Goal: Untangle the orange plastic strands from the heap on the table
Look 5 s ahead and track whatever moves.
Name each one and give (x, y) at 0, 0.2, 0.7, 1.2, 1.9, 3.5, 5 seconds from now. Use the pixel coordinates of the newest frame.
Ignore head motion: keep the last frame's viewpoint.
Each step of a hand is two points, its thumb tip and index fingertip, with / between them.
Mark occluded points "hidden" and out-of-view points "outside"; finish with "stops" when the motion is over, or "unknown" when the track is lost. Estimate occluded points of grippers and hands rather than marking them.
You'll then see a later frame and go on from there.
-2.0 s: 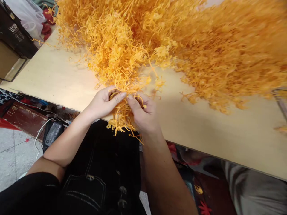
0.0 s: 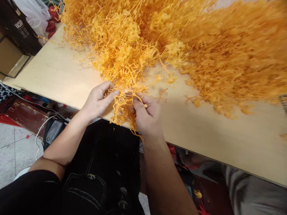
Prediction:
large tangled bunch of orange strands: (123, 41) (124, 40) (120, 39) (119, 39) (121, 40) hidden (119, 18)
small handful of orange strand pieces: hidden hidden hidden (108, 109) (14, 75) (68, 80) (137, 96)
left hand: (121, 92)/(113, 97) (123, 95)/(119, 94) (129, 110)/(123, 110) (116, 109)/(103, 116) (28, 71)/(31, 86) (81, 69)/(75, 84) (164, 108)/(147, 112)
right hand: (132, 98)/(127, 103) (134, 98)/(128, 101) (130, 98)/(130, 105) (125, 98)/(130, 105) (127, 98)/(127, 98) unknown

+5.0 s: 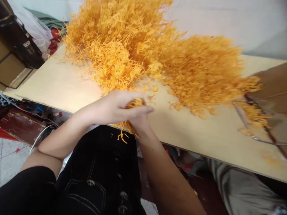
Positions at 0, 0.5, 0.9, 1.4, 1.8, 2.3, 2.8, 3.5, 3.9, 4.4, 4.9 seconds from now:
large tangled bunch of orange strands: (117, 48) (121, 40) (125, 33) (120, 50) (121, 40) (125, 44) (122, 43) (125, 34) (120, 33) (119, 36) (124, 29)
left hand: (156, 112)/(144, 116) outside/(270, 55) (180, 108)/(166, 113) (129, 117)/(130, 105) (133, 107)/(128, 106) (140, 103)/(139, 102) (140, 97)/(142, 99) (140, 99)/(142, 99) (138, 99)/(138, 100) (139, 100)/(141, 100) (152, 84)/(149, 84)

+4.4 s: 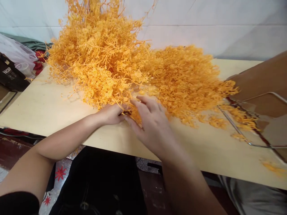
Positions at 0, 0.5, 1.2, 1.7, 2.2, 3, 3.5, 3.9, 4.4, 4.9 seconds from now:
large tangled bunch of orange strands: (99, 59) (99, 56) (100, 54) (105, 55) (103, 50) (106, 54) (107, 53) (108, 57) (106, 58) (106, 60)
small handful of orange strand pieces: hidden hidden hidden hidden (113, 91) (122, 93) (126, 99) hidden hidden hidden
left hand: (128, 117)/(130, 116) (136, 104)/(134, 103) (126, 90)/(127, 89) (130, 94)/(131, 94) (129, 87)/(131, 85) (138, 91)/(130, 94) (142, 113)/(132, 96) (135, 97)/(126, 104) (132, 96)/(128, 97) (143, 106)/(134, 106)
right hand: (127, 117)/(128, 104) (143, 98)/(141, 96) (124, 100)/(122, 96) (131, 97)/(127, 97) (132, 92)/(132, 94) (126, 104)/(126, 102) (127, 107)/(126, 100) (124, 107)/(128, 105) (147, 84)/(143, 98) (146, 87)/(141, 88)

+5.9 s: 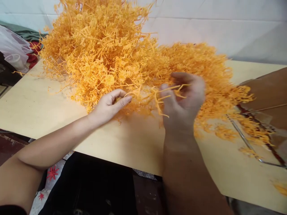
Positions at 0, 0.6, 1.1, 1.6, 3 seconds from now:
left hand: (133, 96)/(127, 101) (138, 110)/(134, 107) (137, 106)/(135, 109) (140, 111)/(130, 109) (138, 113)/(126, 113)
right hand: (167, 86)/(171, 80) (142, 101)/(140, 103) (142, 99)/(142, 96) (128, 118)/(130, 111) (130, 106)/(135, 113)

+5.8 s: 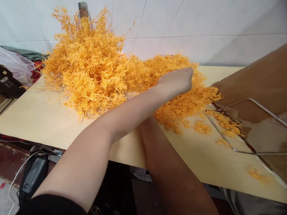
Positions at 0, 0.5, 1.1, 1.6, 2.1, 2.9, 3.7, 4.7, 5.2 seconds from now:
left hand: (183, 86)/(189, 81) (147, 110)/(146, 115) (133, 114)/(129, 110) (132, 103)/(127, 102) (130, 101)/(123, 102) (125, 100)/(124, 96) (125, 94)/(124, 98) (133, 112)/(144, 107) (119, 117)/(132, 110)

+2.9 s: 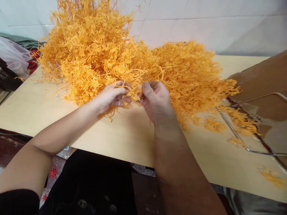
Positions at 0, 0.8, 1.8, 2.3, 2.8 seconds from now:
large tangled bunch of orange strands: (91, 55) (90, 56) (94, 56) (97, 56) (96, 58)
left hand: (130, 93)/(129, 89) (129, 87)/(128, 91) (138, 106)/(151, 101) (122, 112)/(137, 104) (135, 125)/(128, 128)
right hand: (142, 83)/(143, 87) (121, 100)/(126, 94) unknown

